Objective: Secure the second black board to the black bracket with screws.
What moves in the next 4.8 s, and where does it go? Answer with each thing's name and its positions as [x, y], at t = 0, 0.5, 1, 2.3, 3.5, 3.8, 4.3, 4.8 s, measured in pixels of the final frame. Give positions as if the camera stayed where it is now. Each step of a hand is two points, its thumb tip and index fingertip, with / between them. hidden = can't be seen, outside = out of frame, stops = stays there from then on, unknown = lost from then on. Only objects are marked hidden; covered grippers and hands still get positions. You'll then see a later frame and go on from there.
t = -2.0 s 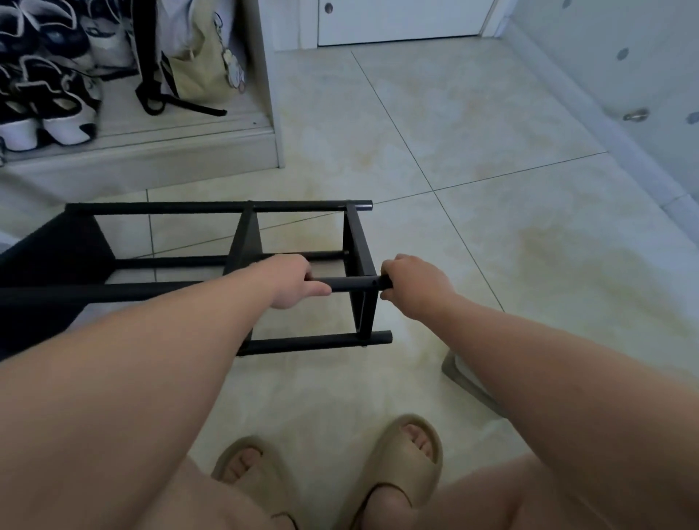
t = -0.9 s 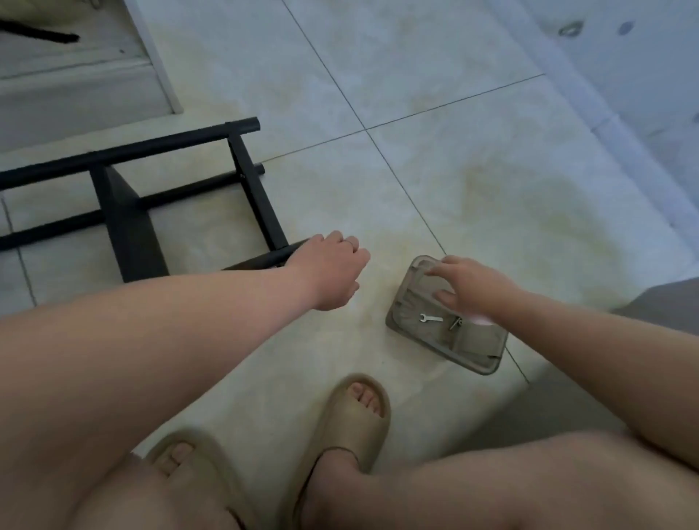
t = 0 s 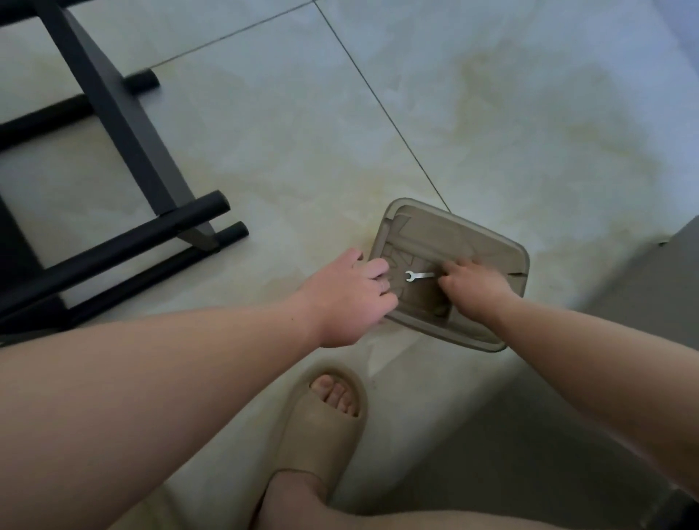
black shelf rack with boards: [22, 240] [22, 240] [22, 240] outside outside outside outside [91, 201]
silver screw: hidden hidden hidden [150, 242] [167, 230] [166, 234] [178, 229] [179, 229]
left hand: [389, 311]/[379, 299] [396, 311]/[386, 302] [374, 293]/[372, 269] [166, 192]/[169, 228] [162, 190]/[170, 226] [163, 192]/[167, 230] [164, 191]/[162, 214] [253, 232]/[252, 215]
right hand: [455, 284]/[447, 285] [454, 287]/[449, 290] [455, 261]/[443, 261] [181, 258]/[168, 241] [184, 239]/[182, 236] [187, 241]/[182, 240] [179, 222]/[194, 196] [302, 237]/[293, 212]

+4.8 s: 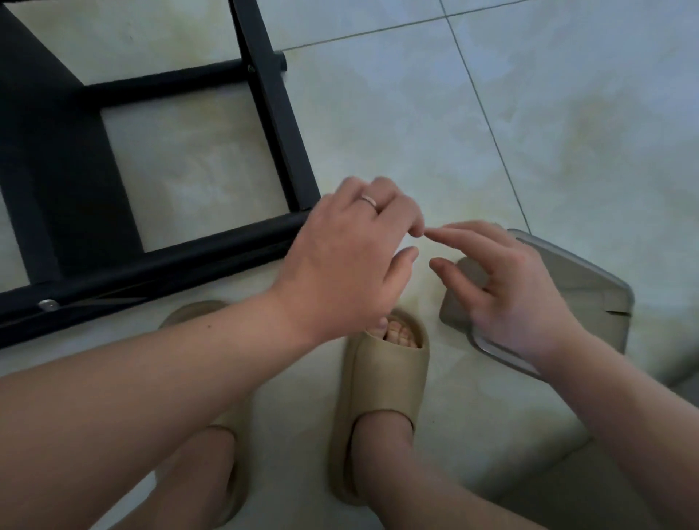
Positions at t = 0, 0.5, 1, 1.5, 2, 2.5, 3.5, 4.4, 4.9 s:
black shelf rack with boards: [66, 175] [66, 175] [66, 175] [66, 175] [66, 175] [66, 175] outside outside outside
small silver nut: hidden [533, 326] [525, 308] [514, 283] [355, 258] [225, 152] hidden hidden hidden
left hand: [409, 249]/[407, 230] [472, 329]/[474, 323] [480, 320]/[468, 323] [473, 265]/[478, 269] [380, 229]/[405, 247] [228, 160]/[253, 148] [290, 236]/[296, 244] [303, 243]/[307, 237] [304, 242]/[317, 243]
right hand: [436, 261]/[429, 232] [547, 315]/[533, 302] [545, 322]/[531, 315] [507, 288]/[514, 287] [429, 208]/[427, 191] [314, 249]/[287, 124] [290, 270]/[269, 141] [289, 267]/[269, 145] [289, 266]/[270, 147]

